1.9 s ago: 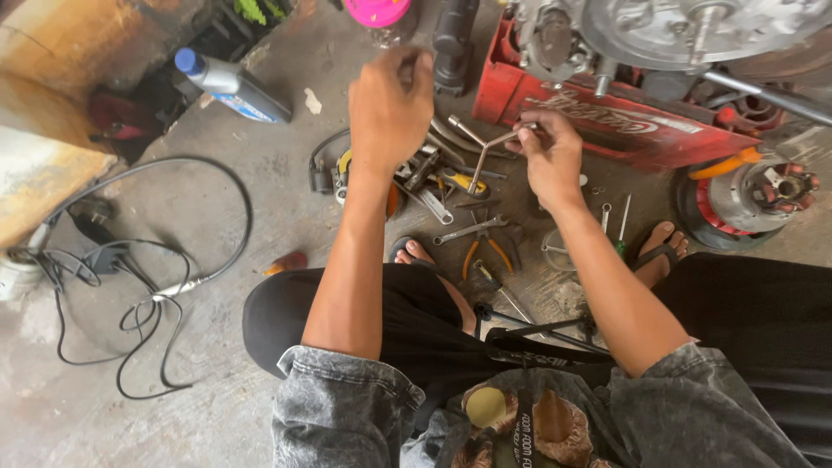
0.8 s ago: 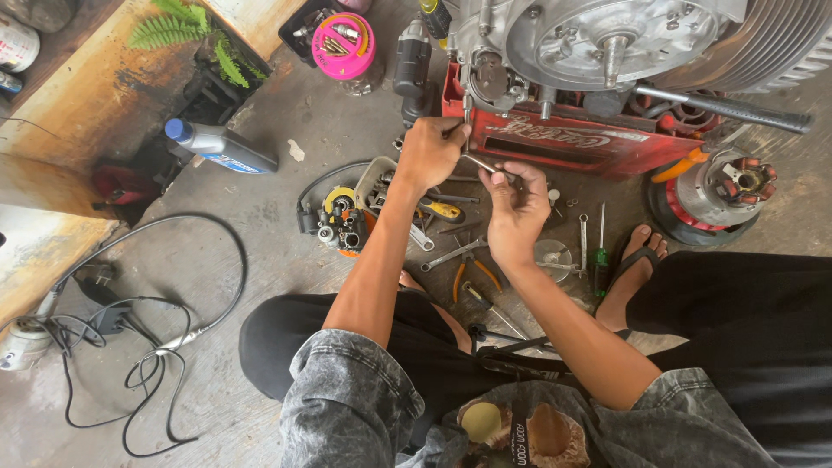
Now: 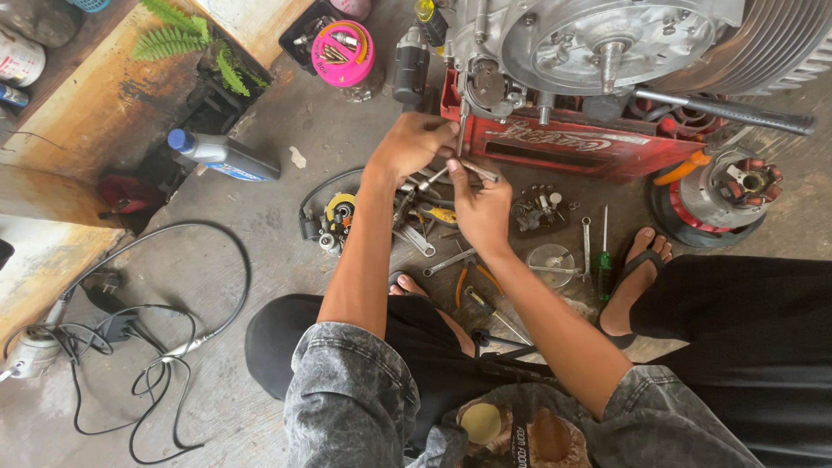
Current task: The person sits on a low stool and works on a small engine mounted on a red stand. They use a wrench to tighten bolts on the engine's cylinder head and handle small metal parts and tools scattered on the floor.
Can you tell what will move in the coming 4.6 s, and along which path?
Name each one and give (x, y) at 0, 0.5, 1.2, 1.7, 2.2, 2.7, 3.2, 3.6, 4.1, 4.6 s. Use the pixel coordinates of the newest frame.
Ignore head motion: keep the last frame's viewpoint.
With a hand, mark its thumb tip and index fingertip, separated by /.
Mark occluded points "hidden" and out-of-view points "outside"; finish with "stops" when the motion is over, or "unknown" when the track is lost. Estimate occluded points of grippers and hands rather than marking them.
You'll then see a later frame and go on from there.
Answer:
left hand: (464, 128)/(465, 130) (475, 131)/(469, 128) (472, 138)/(470, 130) (471, 136)/(463, 129) (471, 136)/(467, 131) (472, 135)/(473, 130) (450, 143)/(450, 166) (424, 141)/(442, 147) (384, 156)/(411, 152) (391, 135)/(409, 172)
right hand: (451, 163)/(449, 173) (445, 184)/(465, 168) (468, 163)/(445, 174) (472, 157)/(443, 172) (449, 163)/(451, 176) (476, 161)/(442, 180) (468, 156)/(461, 162) (467, 165)/(469, 157) (443, 158)/(467, 169) (451, 150)/(467, 172)

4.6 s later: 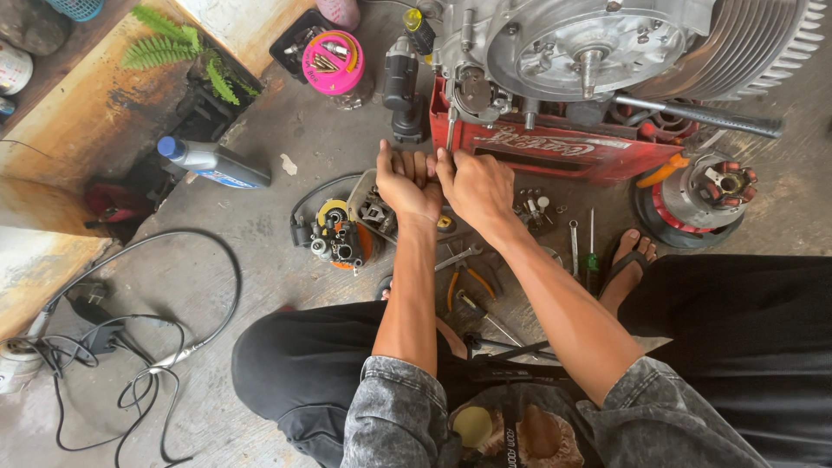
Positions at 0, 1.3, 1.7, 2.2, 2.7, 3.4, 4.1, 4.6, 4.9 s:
Y-shaped metal socket wrench: (446, 159) (445, 159) (448, 161) (486, 176) stops
left hand: (382, 142)/(400, 178) (390, 137)/(413, 177) (390, 145)/(412, 179) (429, 163)/(443, 185) (443, 154)/(462, 163) (471, 179)/(492, 183) (487, 181)/(489, 188) (487, 191)/(479, 182) (482, 171)/(499, 181)
right hand: (441, 156)/(457, 178) (443, 154)/(446, 184) (444, 156)/(450, 183) (486, 174)/(494, 199) (485, 164)/(489, 179) (482, 147)/(476, 163) (488, 146)/(482, 147) (484, 145)/(485, 142) (485, 143)/(487, 140)

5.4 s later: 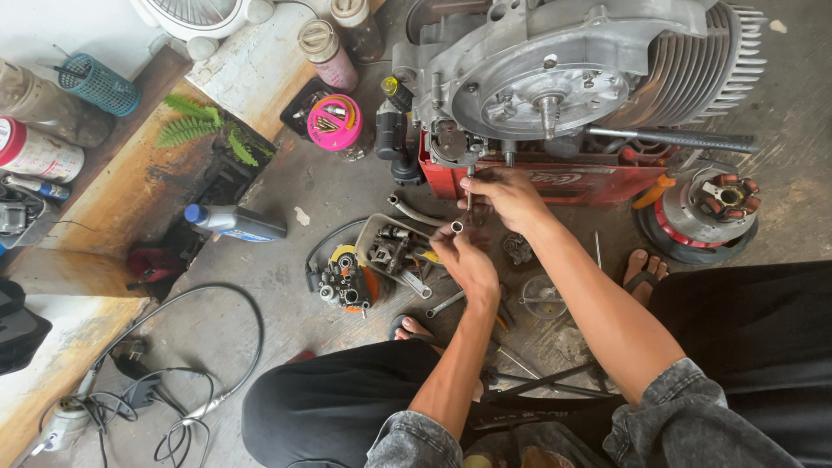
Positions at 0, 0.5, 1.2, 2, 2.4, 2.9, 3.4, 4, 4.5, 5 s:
left hand: (463, 228)/(462, 220) (472, 218)/(472, 213) (454, 219)/(466, 219) (474, 208)/(464, 205) (471, 217)/(462, 202) (477, 208)/(461, 203) (459, 223)/(485, 223) (467, 219)/(462, 217) (464, 214)/(472, 217) (475, 214)/(468, 198)

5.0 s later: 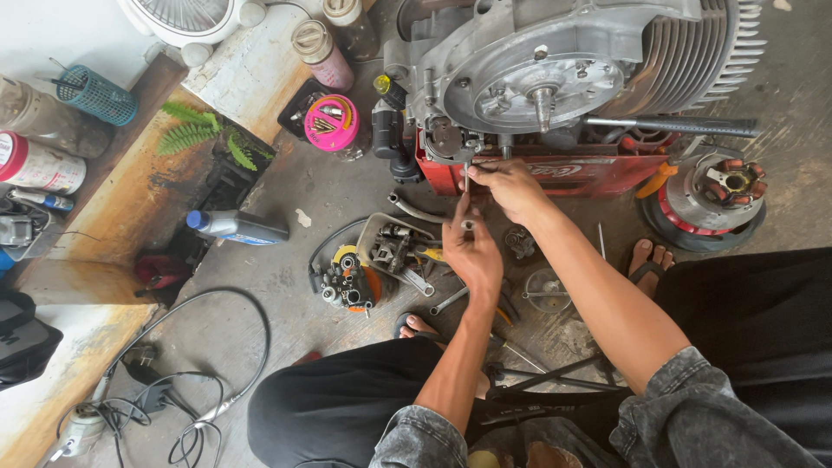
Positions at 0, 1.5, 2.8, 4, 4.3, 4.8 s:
left hand: (472, 212)/(465, 195) (466, 215)/(465, 211) (455, 211)/(452, 208) (397, 210)/(422, 202) (402, 205)/(425, 197) (401, 200)/(423, 223)
right hand: (461, 168)/(461, 168) (465, 170)/(461, 170) (465, 209)/(469, 196) (459, 195)/(469, 201) (458, 191)/(467, 198) (457, 186)/(466, 198)

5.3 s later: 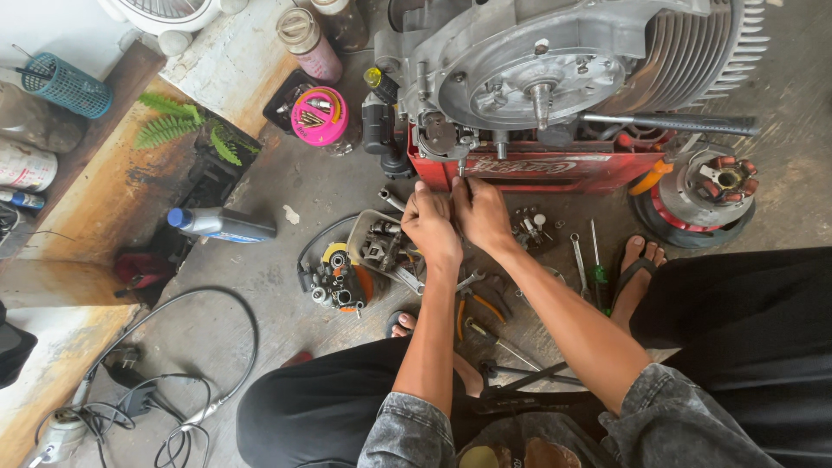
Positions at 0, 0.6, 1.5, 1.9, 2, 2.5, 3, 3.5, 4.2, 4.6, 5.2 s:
Y-shaped metal socket wrench: (458, 200) (457, 201) (462, 206) (459, 206) (459, 206) (456, 199) (455, 196) (456, 197) (456, 207) (459, 222) (464, 225)
left hand: (421, 183)/(431, 219) (425, 185)/(440, 221) (426, 200)/(439, 208) (406, 198)/(425, 202) (401, 199)/(422, 203) (419, 188)/(425, 214) (421, 188)/(423, 216) (420, 190)/(425, 216) (418, 189)/(432, 208) (373, 192)/(371, 194) (351, 182)/(356, 179)
right hand: (457, 183)/(457, 201) (458, 185)/(454, 205) (455, 192)/(472, 202) (456, 186)/(468, 197) (456, 185)/(468, 196) (456, 186)/(464, 196) (460, 189)/(464, 202) (459, 187)/(465, 203) (457, 190)/(460, 203) (453, 205)/(455, 216) (467, 222)/(468, 225)

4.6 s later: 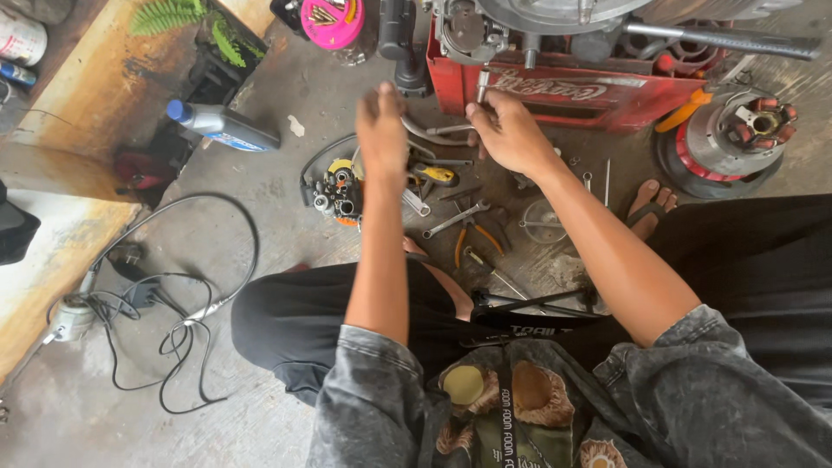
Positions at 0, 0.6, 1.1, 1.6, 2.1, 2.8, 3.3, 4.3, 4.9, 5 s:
Y-shaped metal socket wrench: (476, 126) (479, 145) (478, 172) (470, 171) (469, 161) stops
left hand: (388, 82)/(384, 90) (367, 55)/(372, 54) (357, 49)/(355, 46) (369, 52)/(367, 48) (375, 56)/(376, 52) (428, 66)/(422, 54) (460, 75)/(434, 38) (470, 70)/(443, 40) (453, 68)/(438, 62) (453, 67)/(436, 63)
right hand: (471, 111)/(472, 124) (481, 143)/(482, 148) (468, 169)/(471, 165) (471, 164)/(482, 159) (501, 98)/(483, 106) (514, 42)/(512, 56) (517, 39)/(512, 63) (490, 156)/(486, 159) (559, 129)/(548, 134) (558, 137)/(550, 139)

